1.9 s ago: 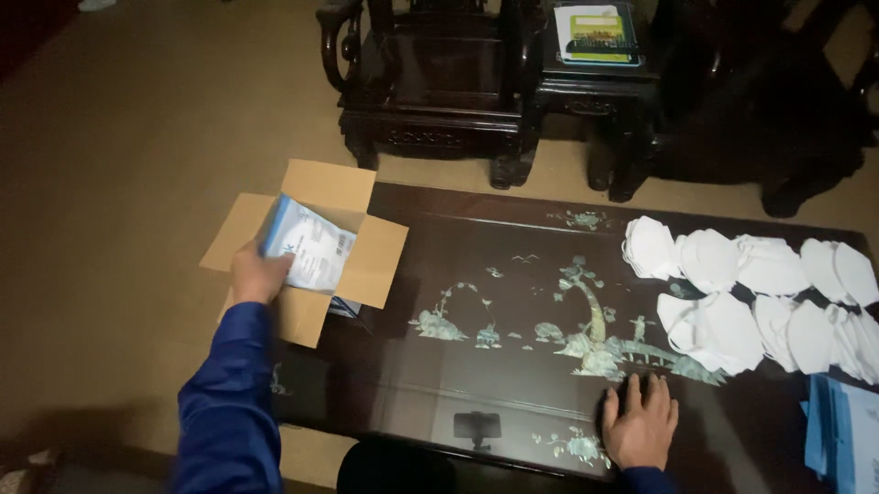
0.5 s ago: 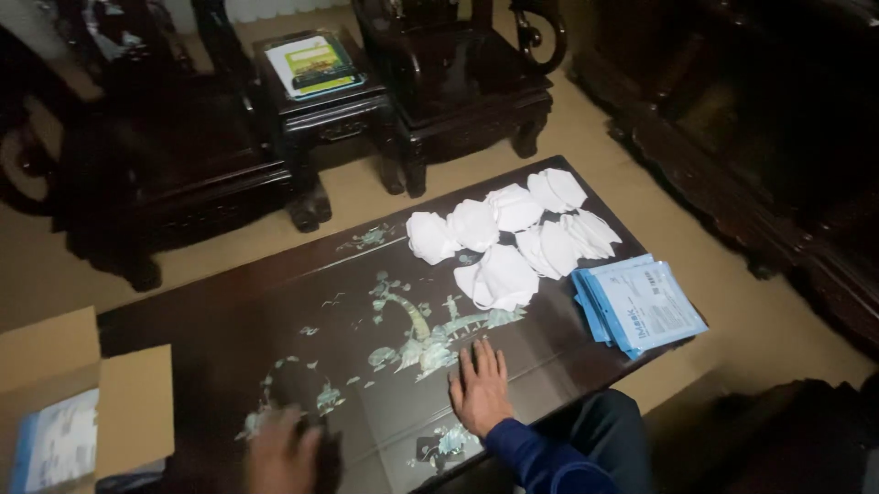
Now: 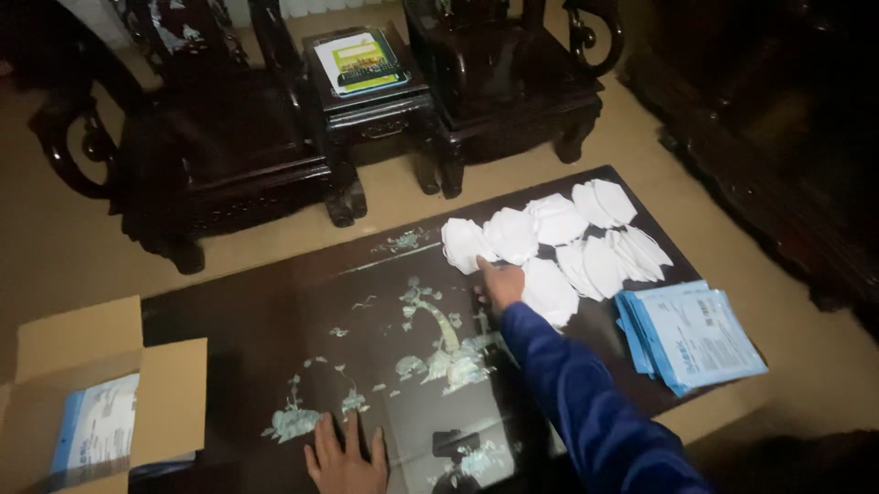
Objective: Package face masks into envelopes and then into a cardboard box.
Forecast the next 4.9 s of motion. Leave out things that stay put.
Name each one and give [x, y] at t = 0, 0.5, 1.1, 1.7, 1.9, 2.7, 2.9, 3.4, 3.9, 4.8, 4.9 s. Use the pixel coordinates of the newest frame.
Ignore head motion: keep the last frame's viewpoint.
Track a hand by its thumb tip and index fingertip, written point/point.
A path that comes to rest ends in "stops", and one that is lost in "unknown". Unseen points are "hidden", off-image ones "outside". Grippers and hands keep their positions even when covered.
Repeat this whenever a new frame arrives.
stack of white face masks: [466, 244] [462, 243] [407, 318] [275, 442] [265, 457] [261, 467] stops
white folded face mask: hidden hidden hidden hidden hidden [265, 455] [280, 452] [429, 415] [445, 426] [402, 425] [406, 423]
left hand: [378, 432]/[353, 413] [379, 430]/[355, 411] [376, 428]/[346, 411] [279, 452]/[267, 455] [268, 465]/[221, 464] [281, 472]/[229, 475] [283, 463]/[268, 468] [416, 397]/[412, 402] [441, 438]/[427, 413] [401, 417]/[392, 416] [401, 421]/[397, 417]
right hand: [476, 257]/[486, 275] [461, 258]/[475, 275] [416, 339]/[430, 351] [477, 402]/[489, 375] [477, 406]/[493, 375] [474, 405]/[491, 374] [475, 405]/[491, 374] [443, 418]/[443, 412] [452, 418]/[448, 415] [600, 351]/[618, 340] [636, 352]/[668, 336]

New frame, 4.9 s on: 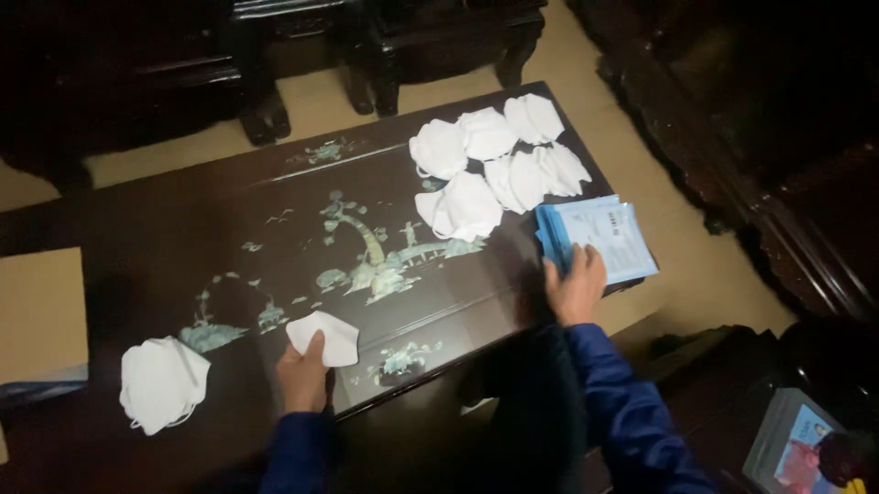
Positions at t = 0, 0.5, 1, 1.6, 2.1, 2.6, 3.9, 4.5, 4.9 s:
blue and white mask envelope: [607, 243] [611, 246] [579, 213] [398, 289] [400, 286] [373, 311] [465, 295] [476, 296] [476, 296]
white folded face mask: [325, 338] [324, 341] [327, 344] [338, 337] [365, 325] [363, 322] hidden hidden hidden
white folded face mask: hidden hidden hidden hidden hidden hidden hidden [154, 389] [167, 373]
left hand: [319, 335]/[317, 333] [319, 339]/[317, 333] [323, 337]/[315, 337] [330, 329]/[322, 327] [365, 317]/[358, 319] [372, 312]/[374, 322] [312, 351]/[290, 334] [280, 355]/[267, 344] [182, 380]/[133, 391]
right hand: [547, 260]/[576, 244] [574, 272]/[578, 270] [579, 246]/[576, 244] [373, 342]/[381, 329] [384, 323]/[391, 321] [365, 356]/[366, 354] [454, 301]/[457, 275] [367, 350]/[368, 319] [361, 354]/[365, 323]

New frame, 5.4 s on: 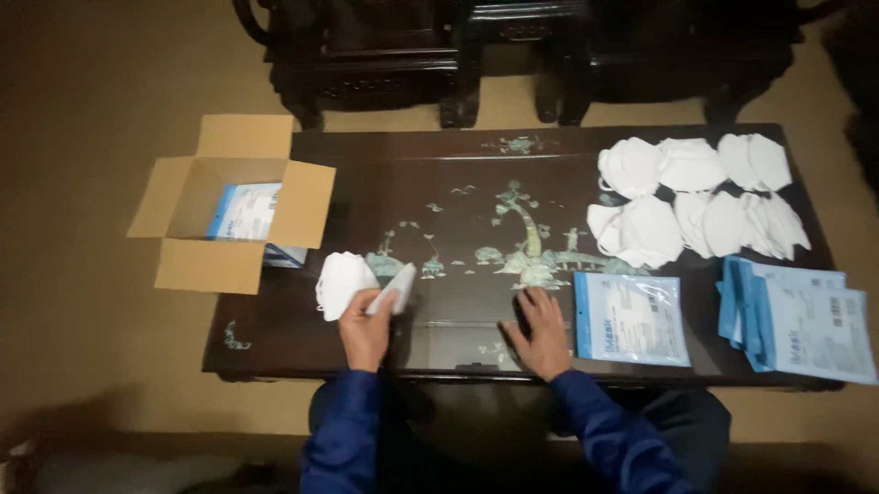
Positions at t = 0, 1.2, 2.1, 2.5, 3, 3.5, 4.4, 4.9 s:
blue and white mask envelope: [632, 318] [632, 318] [636, 316] [593, 306] [589, 305] [585, 313] [536, 318] [572, 317]
white folded face mask: [393, 291] [494, 327] [492, 314] [530, 320] [537, 325] [538, 318] hidden hidden
left hand: [394, 296]/[384, 294] [487, 317]/[488, 308] [494, 307]/[488, 305] [533, 313]/[529, 312] [537, 320]/[533, 320] [541, 314]/[541, 321] [531, 310]/[519, 306] [474, 313]/[459, 284]
right hand: [505, 323]/[517, 294] [505, 311]/[505, 304] [596, 319]/[604, 319] [563, 324]/[564, 322] [567, 322]/[570, 319] [554, 329]/[556, 331] [577, 315]/[603, 304] [555, 316]/[567, 292]

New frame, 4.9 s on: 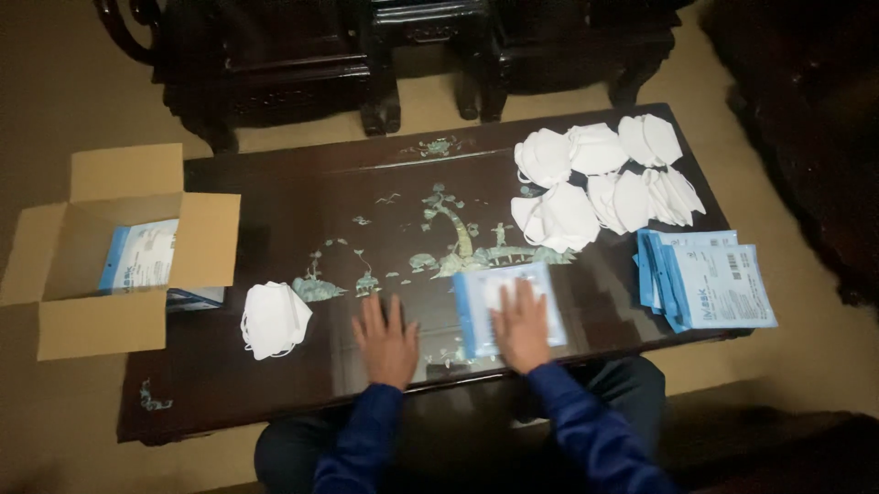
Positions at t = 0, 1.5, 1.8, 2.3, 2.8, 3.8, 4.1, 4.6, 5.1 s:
blue and white mask envelope: [510, 310] [568, 297] [568, 297] [568, 297] [568, 297] [515, 298] [511, 301] [499, 305] [476, 318]
white folded face mask: hidden [411, 323] [440, 298] [438, 329] [424, 326] [466, 320] [473, 324] [470, 321] hidden
left hand: [413, 323]/[394, 296] [397, 318]/[390, 313] [438, 314]/[430, 312] [433, 331]/[424, 314] [425, 311]/[429, 314] [467, 312]/[468, 315] [481, 317]/[476, 319] [472, 299]/[475, 308] [477, 313]/[463, 305]
right hand: [494, 311]/[502, 286] [444, 305]/[438, 300] [444, 309]/[450, 316] [464, 320]/[452, 315] [446, 318]/[445, 318] [497, 329]/[501, 312] [494, 321]/[501, 314] [478, 331]/[483, 335] [506, 309]/[524, 294]

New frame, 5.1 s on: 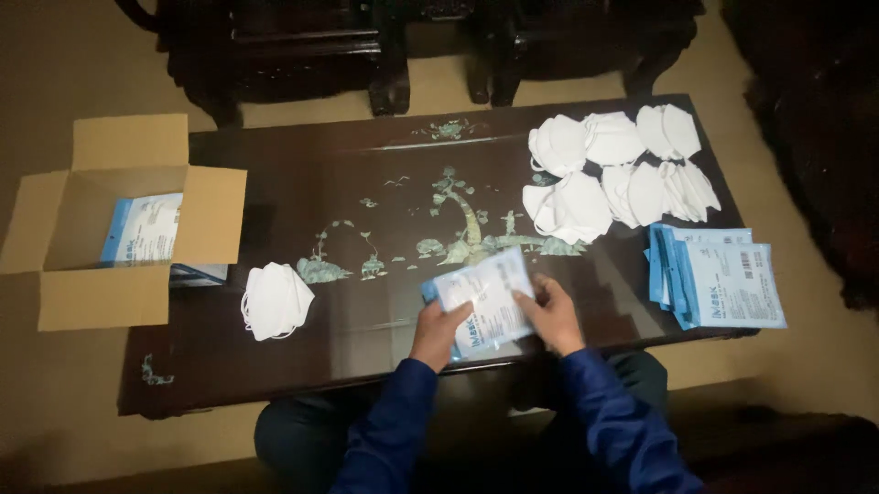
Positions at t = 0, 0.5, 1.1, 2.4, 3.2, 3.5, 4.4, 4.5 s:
blue and white mask envelope: [482, 303] [487, 297] [539, 297] [586, 291] stops
white folded face mask: hidden hidden hidden [283, 289] [436, 272] [439, 273] [429, 300] [432, 302]
left hand: [484, 299]/[469, 289] [472, 292]/[468, 293] [413, 291]/[389, 268] [284, 301]/[248, 296] [426, 281]/[419, 279] [444, 292]/[433, 287] [429, 291]/[429, 289] [431, 291]/[428, 288]
right hand: [513, 296]/[531, 281] [475, 302]/[483, 275] [523, 301]/[530, 277] [452, 307]/[455, 281] [448, 288]/[451, 289] [448, 289]/[450, 292] [453, 297]/[459, 292] [496, 281]/[506, 275]

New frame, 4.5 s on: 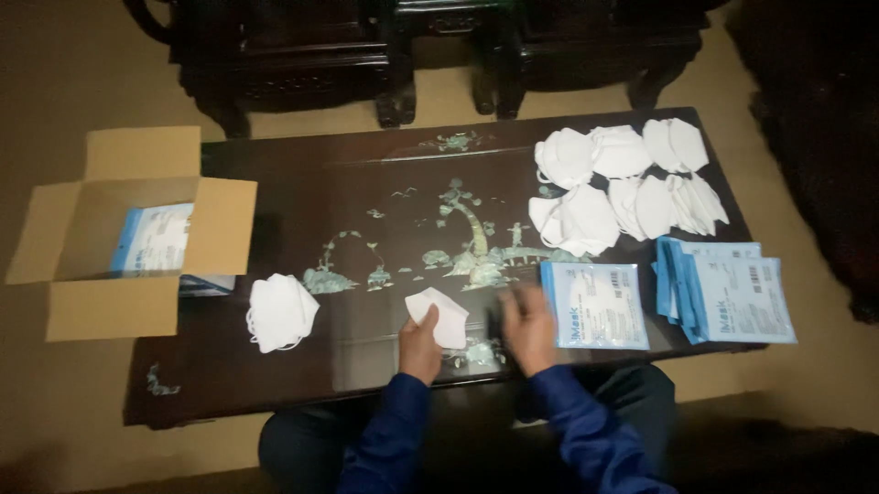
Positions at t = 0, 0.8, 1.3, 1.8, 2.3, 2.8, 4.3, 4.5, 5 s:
blue and white mask envelope: [596, 306] [532, 303] [522, 309] [491, 314] [478, 307] [518, 312] [592, 307] stops
white folded face mask: [438, 316] [479, 317] [487, 316] hidden hidden hidden hidden hidden hidden
white folded face mask: hidden hidden hidden hidden hidden hidden [286, 309] [284, 308] [436, 299]
left hand: [438, 304]/[434, 301] [480, 309]/[478, 314] [494, 305]/[494, 311] [482, 305]/[473, 303] [473, 302]/[465, 305] [435, 308]/[422, 286] [302, 319]/[255, 302] [302, 317]/[271, 297] [413, 286]/[420, 298]
right hand: [503, 295]/[513, 289] [507, 329]/[507, 316] [495, 323]/[501, 323] [531, 303]/[552, 290] [502, 310]/[514, 287] [502, 318]/[509, 290] [459, 318]/[467, 290] [459, 318]/[468, 291] [449, 313]/[451, 313]

